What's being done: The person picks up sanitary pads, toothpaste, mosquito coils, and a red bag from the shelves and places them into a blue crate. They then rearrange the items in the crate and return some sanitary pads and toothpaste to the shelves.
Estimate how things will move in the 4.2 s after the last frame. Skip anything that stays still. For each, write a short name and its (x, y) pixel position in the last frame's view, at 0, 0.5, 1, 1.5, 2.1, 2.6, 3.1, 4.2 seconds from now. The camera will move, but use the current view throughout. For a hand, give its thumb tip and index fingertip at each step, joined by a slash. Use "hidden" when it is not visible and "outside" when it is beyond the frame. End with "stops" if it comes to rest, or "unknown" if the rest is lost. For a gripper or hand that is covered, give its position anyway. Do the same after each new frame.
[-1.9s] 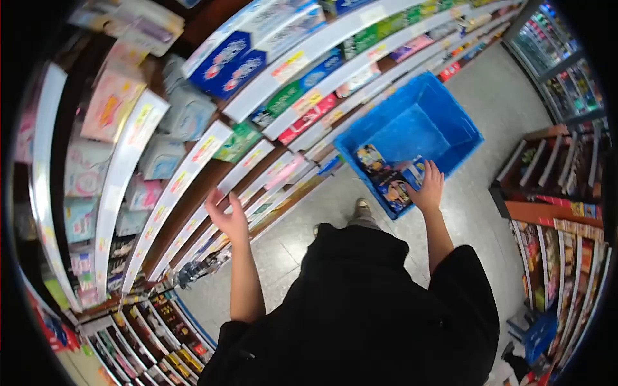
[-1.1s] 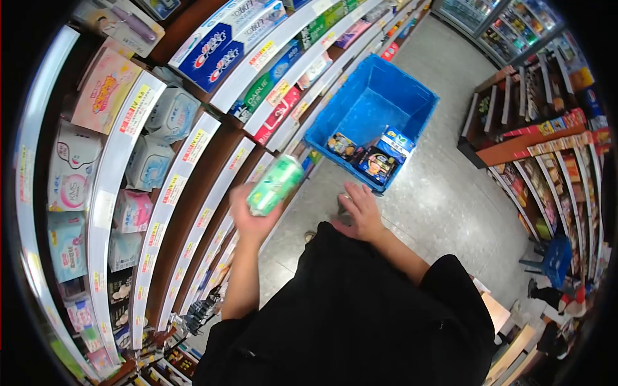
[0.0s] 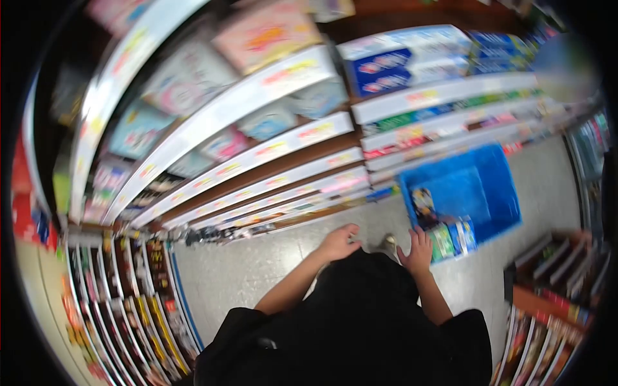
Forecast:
indigo sanitary pad pack: hidden (133, 211) (133, 211) (132, 217) (266, 256) (436, 192) (447, 187) (431, 193)
left hand: (359, 244)/(357, 229) (250, 226)/(247, 220) (135, 226)/(125, 226) (128, 229)/(119, 221) (256, 256)/(257, 253) (368, 226)/(365, 215) (315, 278)/(311, 277) (211, 226)/(209, 226)
right hand: (401, 248)/(411, 231) (339, 250)/(339, 235) (305, 261)/(307, 248) (306, 269)/(310, 256) (296, 265)/(288, 241) (435, 202)/(456, 191) (447, 191)/(461, 184) (372, 229)/(379, 220)

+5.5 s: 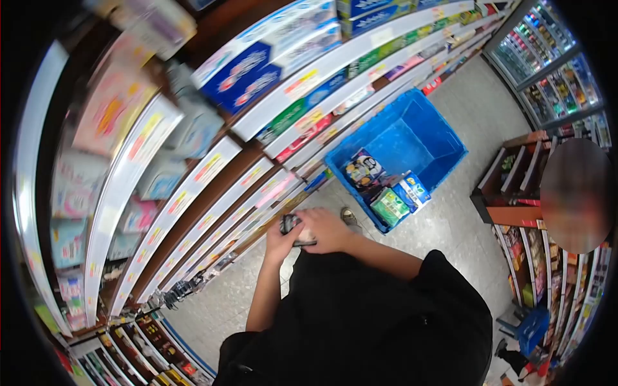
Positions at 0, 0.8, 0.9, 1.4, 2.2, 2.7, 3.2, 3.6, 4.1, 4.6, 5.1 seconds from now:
black sanitary pad pack: (298, 230) (373, 160) (372, 159) (369, 161) (369, 161) (369, 161) (369, 161) (369, 161) hidden hidden hidden
black sanitary pad pack: (115, 270) (115, 270) (115, 270) (115, 270) (124, 296) (293, 233) (384, 152) (374, 160) stops
pale gray-blue sanitary pad pack: (124, 244) (124, 244) (124, 244) (124, 244) (124, 244) (124, 244) (124, 244) (124, 244) (124, 244) (122, 245) (260, 262)
left hand: (301, 227)/(297, 220) (296, 279)/(287, 277) (294, 279)/(286, 278) (182, 266)/(180, 264) (132, 306)/(117, 305) (299, 236)/(290, 226) (301, 259)/(290, 253) (298, 295)/(289, 294) (180, 270)/(175, 268) (121, 256)/(108, 246) (263, 260)/(255, 252)
right hand: (305, 246)/(300, 213) (375, 171)/(381, 154) (376, 170)/(379, 159) (330, 209)/(332, 198) (275, 260)/(273, 251) (307, 248)/(299, 218) (383, 162)/(393, 145) (377, 174)/(378, 168) (341, 183)/(345, 175) (288, 260)/(286, 250) (272, 275)/(254, 252)

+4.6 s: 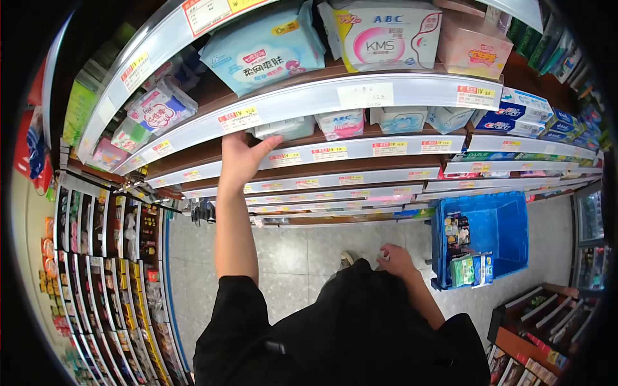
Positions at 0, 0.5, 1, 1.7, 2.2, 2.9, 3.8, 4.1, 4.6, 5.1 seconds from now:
pale gray-blue sanitary pad pack: (284, 128) (375, 246) (476, 223) (465, 228) stops
pink and white ABC pack: (340, 124) (340, 124) (340, 124) (343, 122) (345, 120) (399, 237) (475, 243) (468, 248) (472, 241) (472, 241)
left hand: (278, 137)/(262, 115) (380, 245)/(375, 234) (416, 244)/(415, 238) (374, 237)/(371, 232) (344, 136)/(322, 103) (393, 247)/(399, 226) (417, 249)/(413, 238) (409, 254)/(403, 244) (404, 236)/(405, 228) (406, 132)/(388, 100)
right hand: (380, 260)/(384, 251) (389, 263)/(397, 234) (477, 230)/(489, 222) (467, 228)/(472, 221) (404, 251)/(408, 243) (413, 262)/(430, 233) (474, 240)/(477, 238) (465, 240)/(468, 240) (475, 226)/(481, 220) (416, 241)/(417, 240)

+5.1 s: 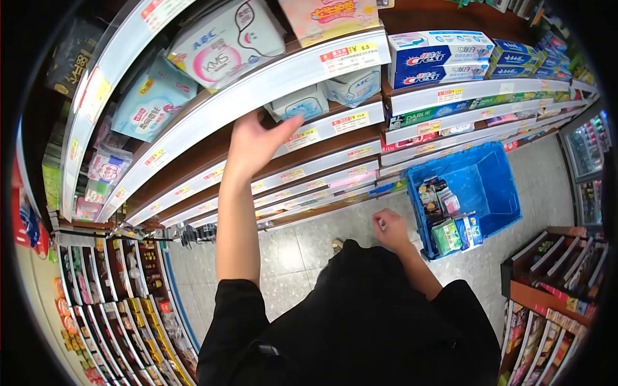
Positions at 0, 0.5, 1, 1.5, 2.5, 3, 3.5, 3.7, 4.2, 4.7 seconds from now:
light blue and white ABC pack: (299, 103) (336, 192) (432, 205) (455, 195) (458, 205) (458, 205) (458, 205) hidden hidden hidden
light blue and white ABC pack: (353, 87) (353, 87) (353, 87) (353, 87) (353, 87) (391, 141) (433, 210) (455, 194) (455, 199) (454, 203)
left hand: (299, 121)/(280, 95) (344, 209)/(326, 179) (405, 219)/(398, 205) (387, 222)/(380, 212) (351, 112)/(320, 84) (393, 145)/(393, 126) (424, 220)/(420, 199) (405, 209)/(400, 197) (389, 215)/(384, 204) (384, 215)/(379, 204)
right hand: (377, 220)/(377, 219) (384, 233)/(395, 218) (432, 216)/(441, 196) (453, 205)/(466, 195) (427, 204)/(431, 195) (425, 225)/(431, 217) (437, 218)/(448, 197) (456, 200)/(468, 186) (454, 203)/(467, 192) (455, 207)/(469, 192)

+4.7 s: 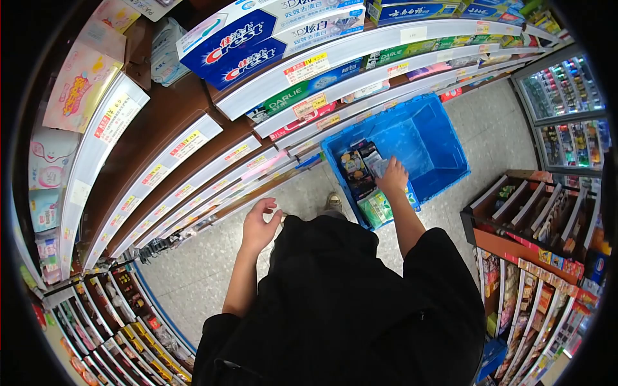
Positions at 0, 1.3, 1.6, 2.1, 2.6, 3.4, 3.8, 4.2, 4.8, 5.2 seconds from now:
left hand: (280, 212)/(274, 201) (269, 231)/(264, 235) (278, 259)/(275, 264) (260, 276)/(261, 274) (236, 262)/(233, 257) (416, 347)/(427, 344) (454, 357)/(469, 356) (508, 313)/(520, 307) (554, 231)/(560, 224) (572, 195)/(575, 188)
right hand: (379, 178)/(393, 158) (368, 169)/(372, 154) (326, 203)/(325, 194) (287, 226)/(283, 216) (245, 259)/(242, 251) (458, 268)/(460, 266) (479, 269)/(479, 269) (487, 261)/(485, 262) (510, 205)/(508, 208) (525, 160)/(523, 163)

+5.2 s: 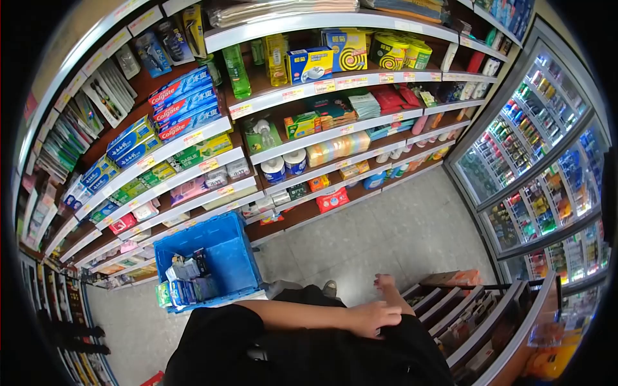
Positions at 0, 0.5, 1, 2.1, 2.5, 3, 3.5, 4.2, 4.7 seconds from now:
left hand: (382, 334)/(392, 324) (393, 288)/(391, 276) (352, 246)/(354, 228) (407, 185)/(409, 172) (428, 178)/(429, 168) (434, 178)/(433, 166) (435, 178)/(433, 166) (390, 163)/(387, 161) (357, 175)/(355, 177)
right hand: (376, 274)/(376, 277) (371, 253)/(373, 255) (356, 224)/(359, 226) (382, 192)/(383, 198) (392, 192)/(393, 197) (393, 192)/(393, 197) (393, 191)/(393, 195) (420, 56)/(440, 49) (415, 49)/(434, 45)

